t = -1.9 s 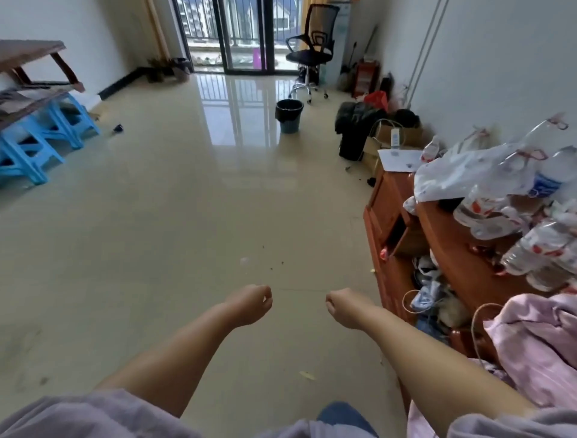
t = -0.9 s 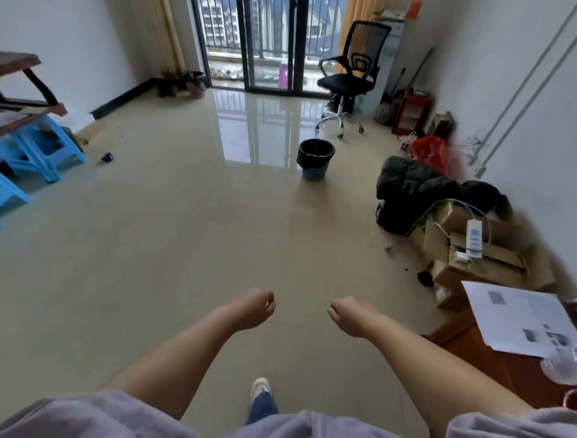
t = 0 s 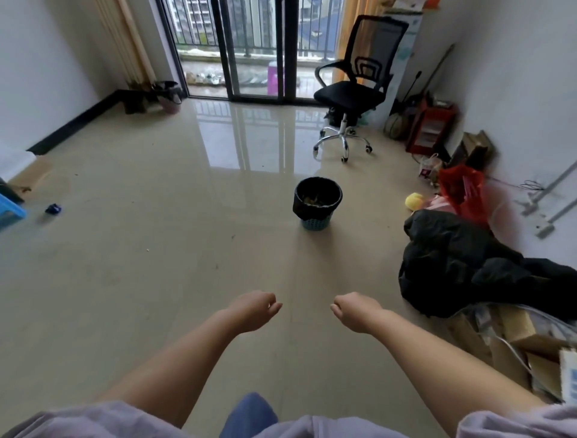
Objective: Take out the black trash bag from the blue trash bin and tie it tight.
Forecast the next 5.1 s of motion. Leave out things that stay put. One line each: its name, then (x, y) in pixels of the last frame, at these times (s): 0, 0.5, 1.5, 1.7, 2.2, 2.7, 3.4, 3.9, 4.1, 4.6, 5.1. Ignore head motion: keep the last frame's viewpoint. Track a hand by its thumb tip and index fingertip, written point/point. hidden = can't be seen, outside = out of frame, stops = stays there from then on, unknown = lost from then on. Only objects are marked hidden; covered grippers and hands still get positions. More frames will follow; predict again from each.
black trash bag: (317, 198) (317, 198) (316, 197) (318, 202) (320, 205) (319, 209) (321, 210) (322, 212) (321, 210) (319, 211) (318, 215)
left hand: (280, 301)/(270, 307) (266, 190)/(257, 197) (301, 197)/(300, 195) (300, 196)/(295, 198) (303, 203)/(304, 206) (308, 214)/(311, 215) (308, 211)/(312, 213) (301, 198)/(303, 195) (309, 202)/(313, 200) (306, 196)/(307, 199) (309, 187)/(313, 186)
right hand: (332, 301)/(341, 309) (306, 205)/(311, 215) (321, 208)/(321, 213) (324, 204)/(326, 211) (328, 211)/(328, 211) (336, 214)/(334, 223) (334, 211)/(334, 213) (350, 215)/(349, 210) (334, 199)/(335, 196) (317, 208)/(315, 210) (343, 205)/(342, 207)

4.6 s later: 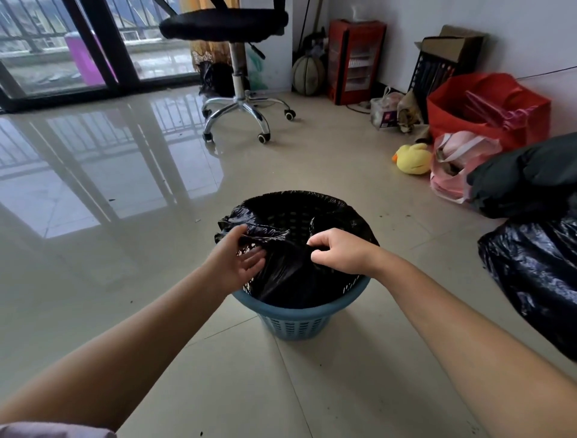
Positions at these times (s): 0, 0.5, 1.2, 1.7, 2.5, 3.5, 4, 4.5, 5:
black trash bag: (296, 253) (297, 263) (297, 265) (319, 271) (305, 261) (296, 232) (397, 175) (382, 294) (351, 305)
blue plastic trash bin: (297, 285) (297, 285) (297, 285) (297, 285) (297, 285) (287, 286) (277, 241) (299, 214) (294, 208)
left hand: (253, 230)/(260, 239) (256, 198)/(270, 189) (257, 205)/(260, 224) (316, 224)/(330, 214) (284, 248)/(294, 243) (229, 276)/(228, 277) (241, 257)/(242, 250) (281, 218)/(278, 223) (328, 251)/(332, 245)
right hand: (313, 256)/(306, 264) (380, 211)/(376, 217) (310, 241)/(306, 232) (340, 216)/(341, 218) (327, 217)/(347, 203) (317, 195)/(317, 178) (413, 160)/(415, 164) (398, 264)/(388, 247) (340, 279)/(342, 268)

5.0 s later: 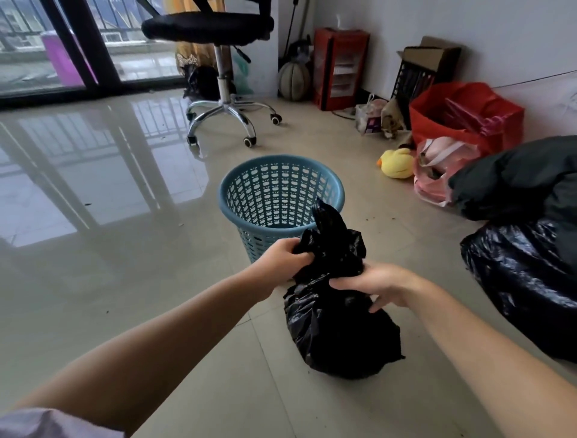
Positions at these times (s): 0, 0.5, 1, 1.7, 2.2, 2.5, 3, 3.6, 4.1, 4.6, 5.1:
black trash bag: (339, 309) (342, 306) (333, 295) (328, 286) (328, 312) (331, 309) (330, 313) (310, 336) (304, 326) (303, 342) (298, 341)
left hand: (315, 253)/(318, 248) (277, 207)/(292, 197) (283, 195)/(300, 189) (280, 172)/(296, 172) (348, 209)/(376, 210) (315, 228)/(328, 226) (339, 260)/(342, 235) (316, 245)/(329, 254) (278, 234)/(282, 234) (220, 282)/(208, 284) (317, 262)/(323, 266)
right hand: (327, 282)/(329, 271) (354, 208)/(353, 212) (368, 193)/(373, 203) (337, 203)/(326, 182) (312, 236)/(317, 264) (331, 205)/(326, 254) (336, 205)/(325, 234) (323, 246)/(321, 236) (354, 236)/(344, 248) (399, 302)/(401, 323) (323, 249)/(320, 254)

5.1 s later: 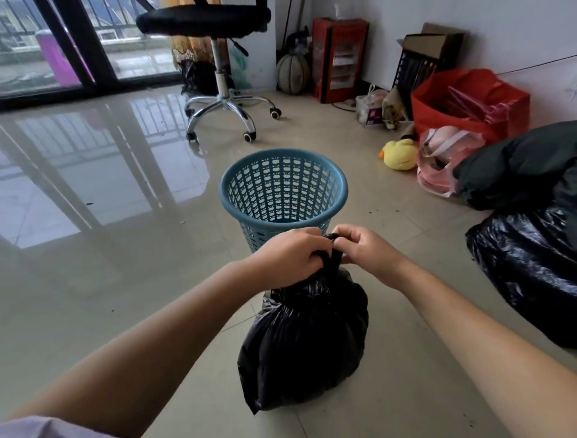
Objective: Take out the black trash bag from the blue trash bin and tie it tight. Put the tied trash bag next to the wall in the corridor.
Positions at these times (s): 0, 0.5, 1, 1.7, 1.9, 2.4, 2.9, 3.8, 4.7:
black trash bag: (305, 336) (305, 340) (308, 330) (318, 314) (330, 289) outside hidden hidden hidden
left hand: (322, 256)/(329, 260) (320, 251)/(317, 256) (311, 243)/(299, 248) (322, 296)/(308, 298) (334, 275)/(317, 281) outside unknown
right hand: (328, 242)/(325, 248) (313, 238)/(309, 249) (336, 235)/(340, 242) (335, 290)/(344, 301) (350, 267)/(364, 282) outside unknown

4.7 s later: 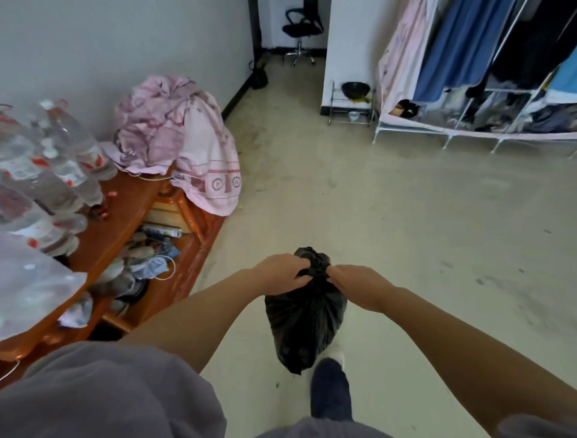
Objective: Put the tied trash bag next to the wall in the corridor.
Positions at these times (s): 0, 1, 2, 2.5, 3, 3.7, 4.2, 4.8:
black trash bag: (305, 312) (317, 174) (302, 113) (287, 91) (280, 76) (271, 68) (261, 77) (252, 100)
left hand: (308, 276)/(298, 277) (321, 106)/(317, 110) (302, 52)/(299, 54) (284, 36)/(282, 38) (276, 25)/(274, 27) (266, 20)/(265, 22) (254, 33)/(254, 35) (236, 52)/(236, 53)
right hand: (329, 277)/(336, 281) (331, 104)/(334, 108) (308, 50)/(309, 54) (289, 33)/(291, 37) (281, 22)/(283, 25) (270, 18)/(270, 21) (257, 30)/(258, 33) (249, 65)/(250, 67)

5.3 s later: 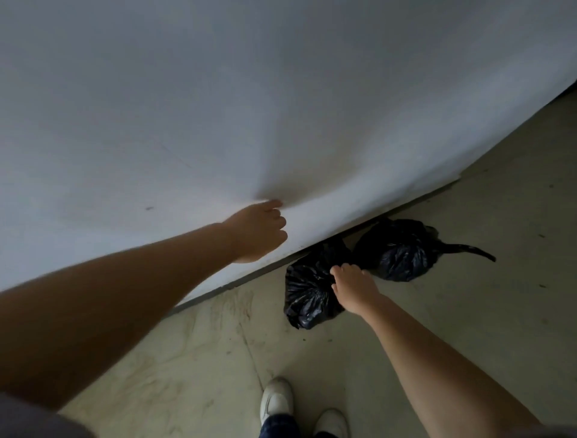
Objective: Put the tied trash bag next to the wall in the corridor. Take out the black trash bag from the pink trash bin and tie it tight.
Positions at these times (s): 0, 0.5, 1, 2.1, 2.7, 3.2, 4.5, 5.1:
left hand: (268, 239)/(271, 238) (242, 293)/(249, 269) outside unknown
right hand: (333, 280)/(334, 272) (305, 283)/(306, 256) outside unknown

